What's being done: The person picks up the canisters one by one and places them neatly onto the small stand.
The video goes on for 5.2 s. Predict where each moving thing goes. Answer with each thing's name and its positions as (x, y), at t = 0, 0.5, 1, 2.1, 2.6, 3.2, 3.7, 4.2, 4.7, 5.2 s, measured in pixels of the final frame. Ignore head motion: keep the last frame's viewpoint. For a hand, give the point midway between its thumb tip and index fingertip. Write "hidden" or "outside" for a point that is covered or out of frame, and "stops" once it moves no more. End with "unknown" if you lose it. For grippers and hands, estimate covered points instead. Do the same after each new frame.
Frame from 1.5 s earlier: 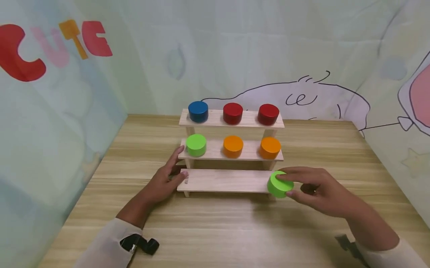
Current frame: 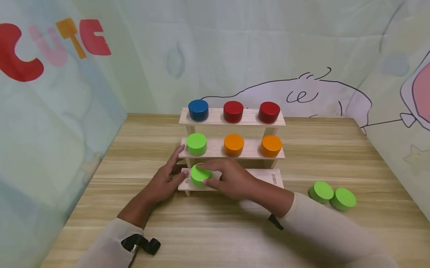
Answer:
right hand: (192, 174) (190, 175) (189, 176) (200, 175) (227, 179) (262, 182) (285, 179) (300, 173) (308, 181) (309, 188)

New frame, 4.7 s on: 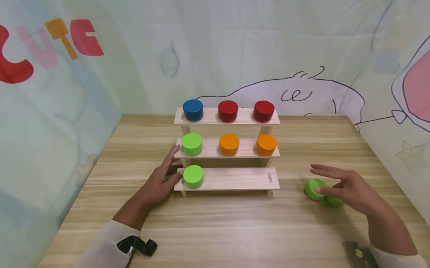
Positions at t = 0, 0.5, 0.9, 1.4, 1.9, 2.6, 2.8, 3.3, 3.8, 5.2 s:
green round canister: (316, 189) (316, 189) (316, 189) (316, 188) (315, 181) (305, 176) (296, 177) (267, 175) (245, 176) (228, 176)
right hand: (303, 178) (304, 186) (304, 189) (303, 191) (304, 181) (294, 178) (286, 179) (258, 178) (237, 178) (219, 177)

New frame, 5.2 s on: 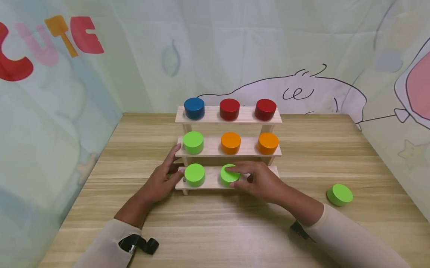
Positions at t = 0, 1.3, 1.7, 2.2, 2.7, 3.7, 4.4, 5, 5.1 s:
green round canister: (339, 194) (339, 194) (339, 194) (339, 194) (339, 194) (339, 194) (340, 193) (337, 189) (336, 186)
right hand: (220, 176) (246, 177) (267, 174) (298, 173) (318, 181) (328, 194) (329, 194) (327, 187) (326, 184)

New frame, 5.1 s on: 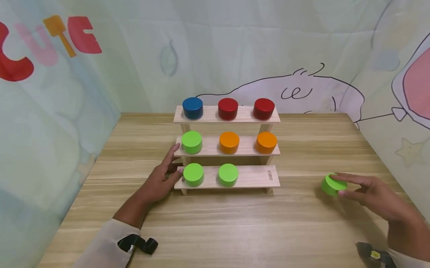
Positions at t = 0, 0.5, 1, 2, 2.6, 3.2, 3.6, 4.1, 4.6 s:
green round canister: (334, 185) (318, 179) (299, 171) (268, 171) (266, 173) stops
right hand: (325, 183) (308, 179) (290, 171) (259, 171) (256, 173) (256, 174) (256, 174) (262, 175) (267, 175)

